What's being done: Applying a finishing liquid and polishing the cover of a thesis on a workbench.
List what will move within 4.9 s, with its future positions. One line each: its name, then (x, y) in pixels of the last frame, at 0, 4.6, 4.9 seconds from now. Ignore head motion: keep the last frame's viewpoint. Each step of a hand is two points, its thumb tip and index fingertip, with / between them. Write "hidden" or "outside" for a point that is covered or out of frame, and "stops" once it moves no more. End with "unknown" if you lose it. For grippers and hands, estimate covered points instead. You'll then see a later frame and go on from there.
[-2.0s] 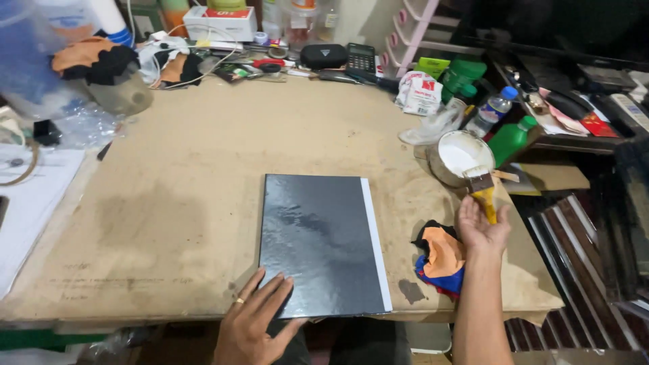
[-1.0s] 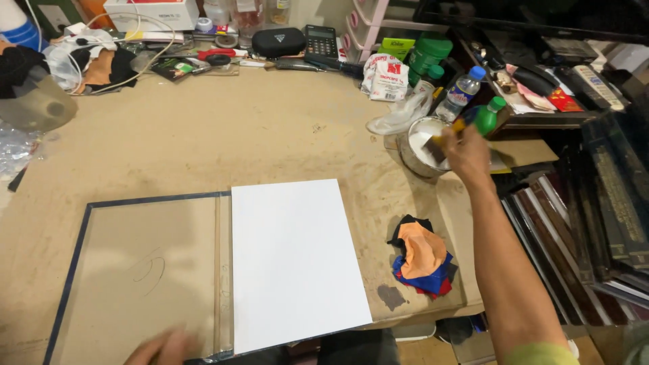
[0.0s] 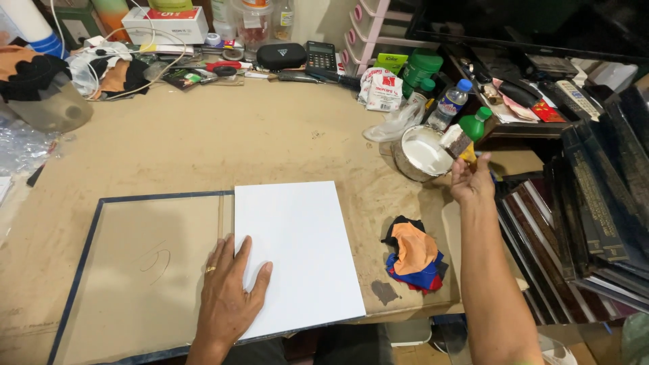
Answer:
yellow and blue paintbrush: (465, 152) (336, 157) (248, 277)
left hand: (268, 268)/(248, 239) (320, 328)/(320, 320) (296, 364)/(310, 354)
right hand: (489, 150)/(470, 156) (326, 166)/(327, 160) (263, 283)/(252, 278)

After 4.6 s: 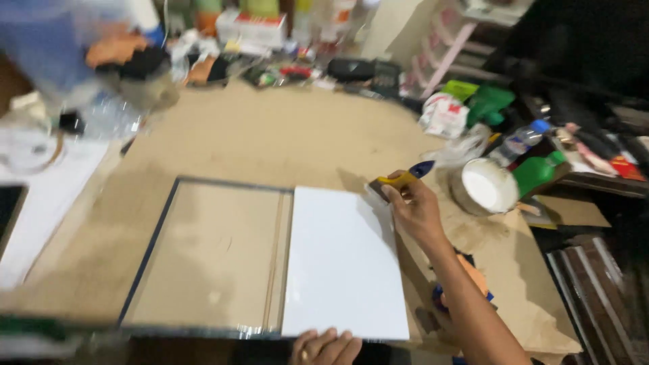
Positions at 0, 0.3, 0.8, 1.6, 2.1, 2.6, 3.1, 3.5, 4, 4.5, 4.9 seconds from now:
yellow and blue paintbrush: (401, 180) (310, 284) (290, 320) (515, 175) (546, 187) (513, 226) (328, 363) (288, 339) (341, 316) (338, 244) (391, 268)
left hand: (359, 350)/(359, 341) outside (279, 211)/(294, 207) (279, 195)/(285, 187) (277, 190)/(282, 183) (291, 191)/(294, 184) (299, 212)/(299, 214) (296, 214)/(300, 215) (296, 215)/(300, 218) (300, 214)/(297, 217) (302, 213)/(299, 217)
right hand: (386, 187)/(387, 181) (314, 293)/(304, 285) (291, 331)/(284, 325) (504, 174)/(509, 184) (535, 181)/(537, 199) (502, 227)/(500, 221) outside/(314, 362) (286, 338)/(286, 359) (328, 323)/(328, 330) (325, 251)/(327, 250) (372, 267)/(369, 271)

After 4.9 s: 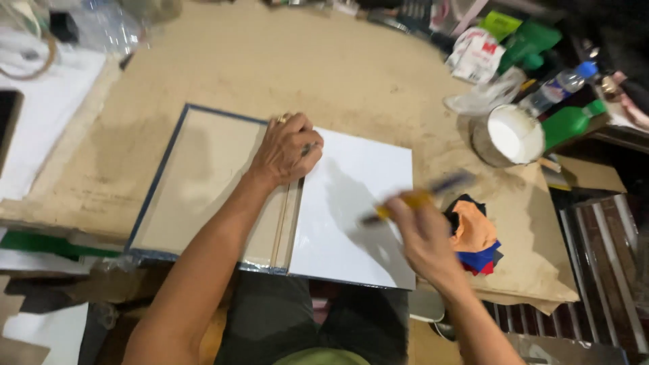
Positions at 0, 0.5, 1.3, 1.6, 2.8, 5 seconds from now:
yellow and blue paintbrush: (411, 201) (380, 221) (402, 276) (381, 199) (390, 243) (465, 125)
left hand: (317, 146)/(313, 150) (319, 149)/(312, 153) (317, 147)/(314, 153) (321, 148)/(317, 151) (317, 151)/(320, 154) (317, 255)/(302, 259)
right hand: (392, 198)/(386, 204) (364, 228)/(361, 227) (389, 273)/(382, 274) (367, 202)/(362, 205) (388, 254)/(377, 246) (437, 134)/(439, 131)

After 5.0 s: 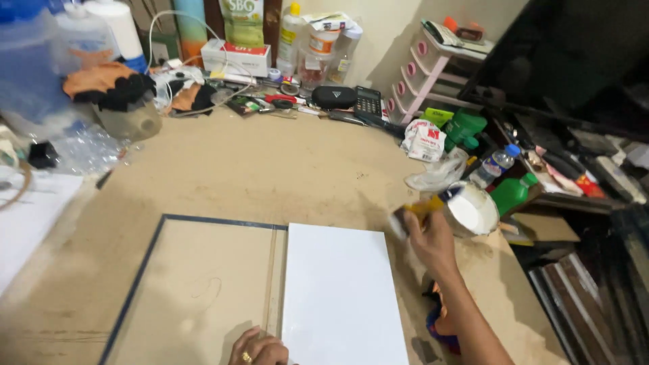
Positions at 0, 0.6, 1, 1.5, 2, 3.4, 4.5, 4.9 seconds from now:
yellow and blue paintbrush: (424, 208) (318, 296) (345, 253) (385, 311) (380, 298) (501, 187) (316, 237) outside
left hand: (302, 361)/outside (266, 335)/outside (283, 364)/outside outside outside (215, 333)/(213, 314) (209, 328)/(221, 309) (208, 327)/(216, 305)
right hand: (401, 218)/(403, 214) (319, 311)/(313, 309) (332, 266)/(329, 260) (406, 315)/(386, 306) (373, 317)/(364, 309) (484, 192)/(494, 197) (312, 254)/(310, 247) outside

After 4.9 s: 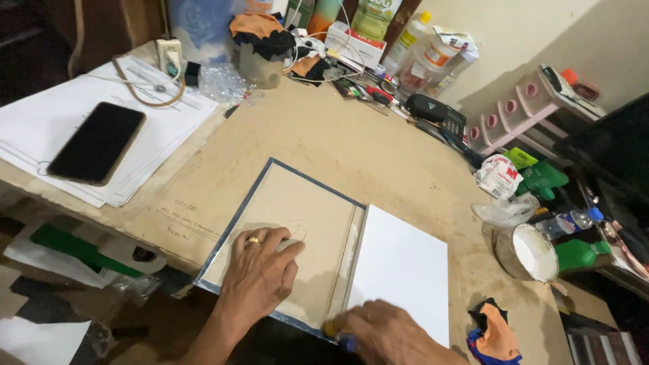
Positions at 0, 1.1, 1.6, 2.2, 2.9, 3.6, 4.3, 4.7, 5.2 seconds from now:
yellow and blue paintbrush: (338, 333) (423, 221) (365, 186) (434, 267) (389, 199) (349, 319) (340, 313) (408, 260) (365, 236)
right hand: (348, 323)/(333, 324) (412, 229)/(411, 221) (365, 208)/(372, 204) (417, 273)/(419, 258) (379, 201)/(380, 200) (336, 322)/(341, 306) (353, 314)/(341, 314) (393, 268)/(389, 269) (363, 246)/(361, 245)

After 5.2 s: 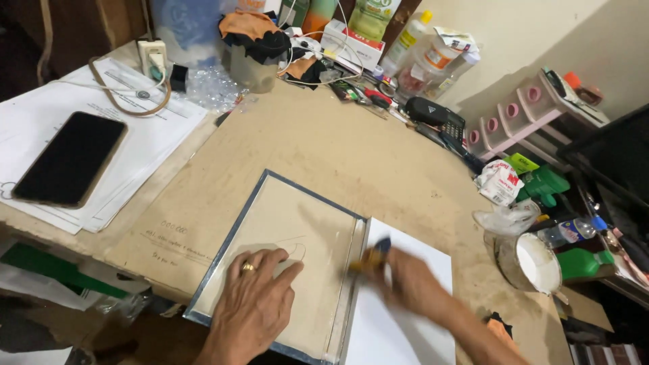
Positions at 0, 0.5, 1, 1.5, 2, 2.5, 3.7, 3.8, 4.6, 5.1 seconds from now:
dark hardbound thesis book: (340, 286) (340, 286) (340, 286) (340, 286) (345, 289) (326, 282) (298, 289) (297, 289) (344, 328) (344, 328)
yellow and blue paintbrush: (368, 260) (396, 208) outside (558, 315) (574, 337) (574, 337) (574, 337) (558, 318) (549, 349) (586, 331)
orange, blue and black cloth bundle: (499, 332) (499, 332) (499, 332) (499, 332) outside outside stops
left hand: (286, 288)/(298, 266) (286, 288)/(298, 267) (278, 286)/(295, 267) (232, 238)/(219, 215) (293, 231)/(277, 226) (217, 281)/(211, 260) unknown
right hand: (365, 269)/(362, 266) (387, 215)/(387, 209) outside (564, 324)/(555, 320) (503, 360)/(499, 346) outside/(471, 347) (548, 317)/(509, 310) (556, 313)/(538, 298) (478, 322)/(474, 330) (525, 299)/(512, 299)

